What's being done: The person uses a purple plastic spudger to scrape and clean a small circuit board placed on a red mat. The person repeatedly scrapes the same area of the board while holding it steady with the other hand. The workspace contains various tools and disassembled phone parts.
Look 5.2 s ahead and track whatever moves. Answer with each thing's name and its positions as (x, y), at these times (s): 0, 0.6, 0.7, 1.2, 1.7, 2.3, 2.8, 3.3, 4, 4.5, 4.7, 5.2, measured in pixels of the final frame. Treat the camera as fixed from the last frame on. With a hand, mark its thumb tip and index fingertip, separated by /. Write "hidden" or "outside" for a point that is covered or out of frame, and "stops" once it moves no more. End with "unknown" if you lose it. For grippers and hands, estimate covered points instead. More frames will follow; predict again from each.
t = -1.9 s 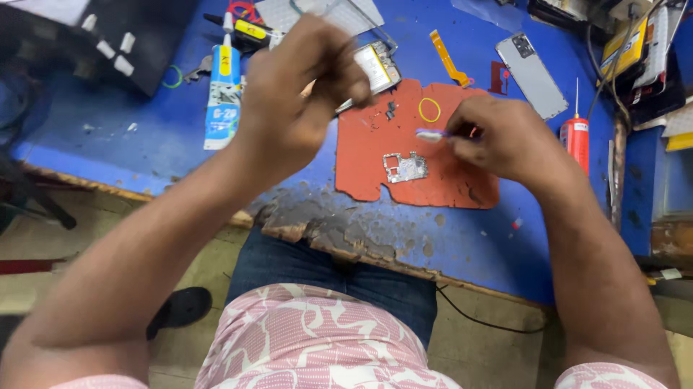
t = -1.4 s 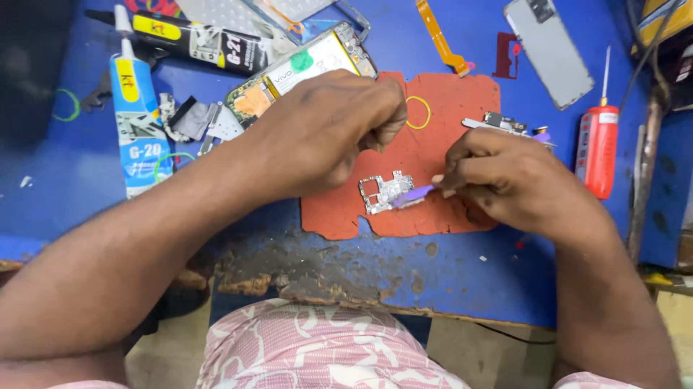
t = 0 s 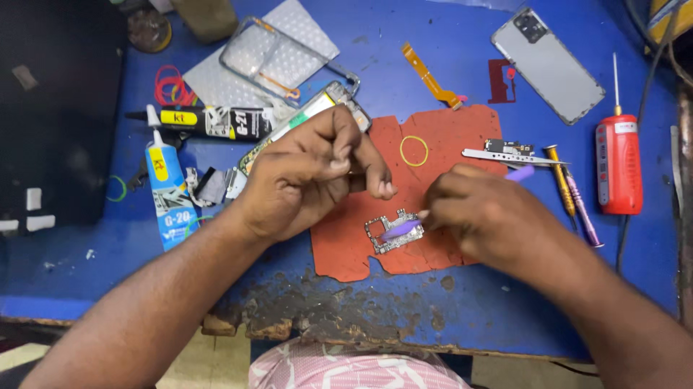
purple plastic brush-like spudger: (457, 202) (455, 209) (473, 200) (457, 212) (461, 205) (457, 211) (480, 198) (460, 215) (484, 201) (457, 218) (456, 214) (473, 194)
left hand: (336, 168)/(335, 154) (341, 171)/(344, 162) (359, 187)/(357, 174) (370, 209)/(384, 196) (366, 251)/(406, 206) (367, 250)/(407, 206) (373, 257)/(407, 208) (373, 262)/(403, 209) (366, 263)/(405, 210) (372, 238)/(404, 206) (371, 239)/(407, 208) (364, 239)/(405, 203)
right hand: (458, 232)/(437, 226) (455, 236)/(437, 231) (466, 221)/(448, 218) (458, 241)/(441, 231) (457, 243)/(440, 225) (458, 250)/(427, 226) (480, 230)/(458, 215) (465, 253)/(435, 231) (477, 227)/(452, 215) (465, 253)/(430, 236) (454, 246)/(428, 230) (461, 217)/(439, 209)

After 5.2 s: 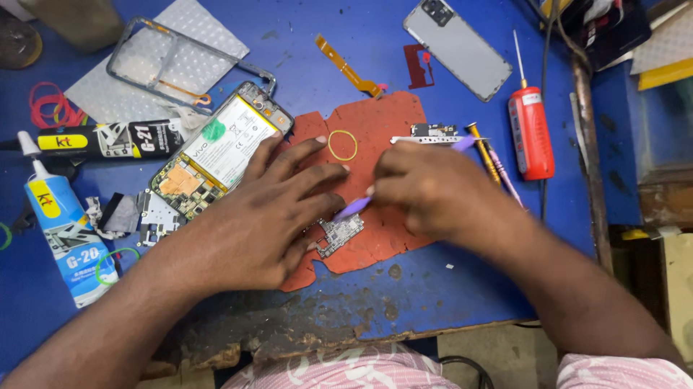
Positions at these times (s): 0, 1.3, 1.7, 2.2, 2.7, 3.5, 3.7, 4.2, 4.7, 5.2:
purple plastic brush-like spudger: (405, 179) (388, 200) (401, 185) (385, 204) (401, 182) (400, 178) (393, 190) (393, 191) (413, 169) (395, 188)
right hand: (397, 204)/(374, 199) (391, 236)/(375, 224) (405, 212)/(373, 207) (383, 245)/(378, 232) (394, 218)/(375, 206) (406, 200)/(372, 189) (402, 219)/(375, 213) (398, 221)/(370, 215) (417, 190)/(392, 188) (398, 208)/(368, 209)

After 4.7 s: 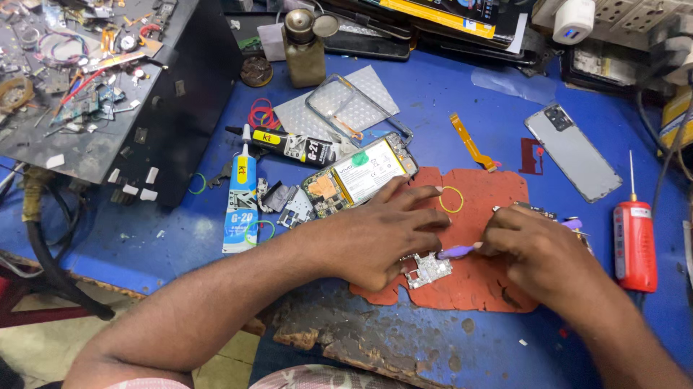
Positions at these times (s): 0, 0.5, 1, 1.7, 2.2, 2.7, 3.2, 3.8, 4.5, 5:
purple plastic brush-like spudger: (509, 240) (490, 251) (489, 253) (483, 259) (496, 252) (507, 244) (484, 260) (483, 263) (496, 251) (480, 262)
right hand: (508, 261)/(485, 251) (487, 270)/(460, 261) (493, 278)/(461, 264) (491, 283)/(459, 270) (492, 274)/(456, 261) (503, 271)/(484, 253) (491, 285)/(462, 270) (484, 282)/(458, 272) (500, 279)/(471, 262) (477, 280)/(458, 272)

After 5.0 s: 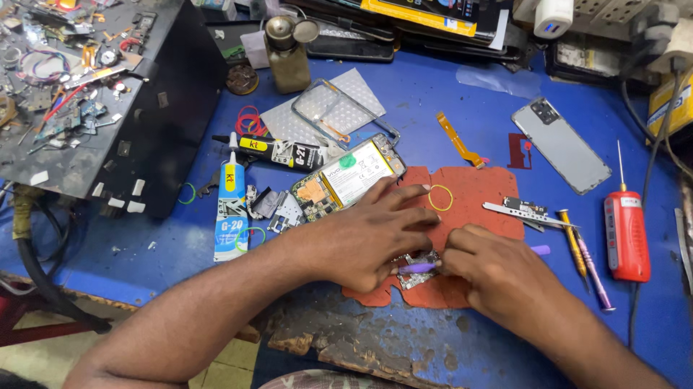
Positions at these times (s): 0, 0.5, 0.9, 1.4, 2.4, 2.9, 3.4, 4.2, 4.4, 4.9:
purple plastic brush-like spudger: (473, 260) (496, 242) (471, 261) (492, 241) (481, 251) (497, 241) (473, 262) (491, 254) (490, 254) (475, 259)
right hand: (471, 278)/(452, 271) (491, 265)/(472, 253) (470, 277)/(453, 271) (478, 262)/(466, 254) (479, 289)/(458, 269) (493, 263)/(470, 252) (469, 292)/(451, 279) (480, 281)/(464, 272) (480, 278)/(466, 268) (474, 291)/(458, 278)

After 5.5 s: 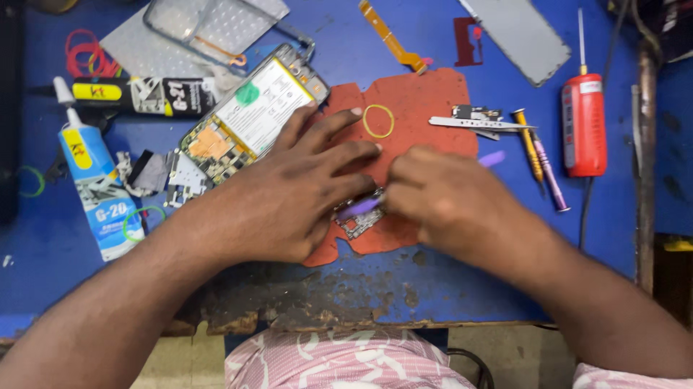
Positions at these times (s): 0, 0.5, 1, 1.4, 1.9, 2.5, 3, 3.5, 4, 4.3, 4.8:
purple plastic brush-like spudger: (422, 186) (446, 158) (418, 183) (444, 160) (415, 188) (419, 187) (449, 158) (428, 175) (436, 171) (439, 167) (442, 165)
right hand: (421, 217)/(402, 206) (433, 186)/(417, 176) (419, 217)/(399, 203) (439, 190)/(422, 177) (414, 216)/(403, 208) (424, 211)/(407, 201) (440, 179)/(422, 175) (430, 213)/(406, 196) (429, 206)/(411, 194) (422, 194)/(411, 187) (418, 200)/(419, 187)

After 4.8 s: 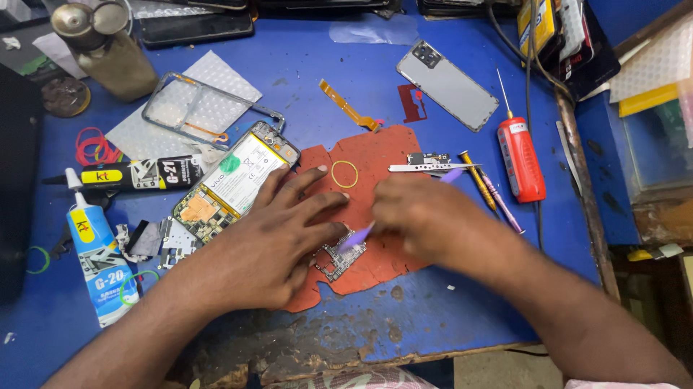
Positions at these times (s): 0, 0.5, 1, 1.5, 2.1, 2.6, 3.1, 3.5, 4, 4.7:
purple plastic brush-like spudger: (402, 209) (389, 227) (407, 203) (386, 228) (389, 227) (410, 202) (387, 230) (389, 225) (396, 219) (384, 233)
right hand: (387, 241)/(385, 229) (398, 262)/(377, 246) (406, 231)/(390, 220) (390, 252)/(375, 247) (396, 256)/(378, 246) (408, 226)/(390, 218) (394, 255)/(379, 248) (401, 262)/(377, 246) (398, 258)/(378, 238) (384, 260)/(372, 252)

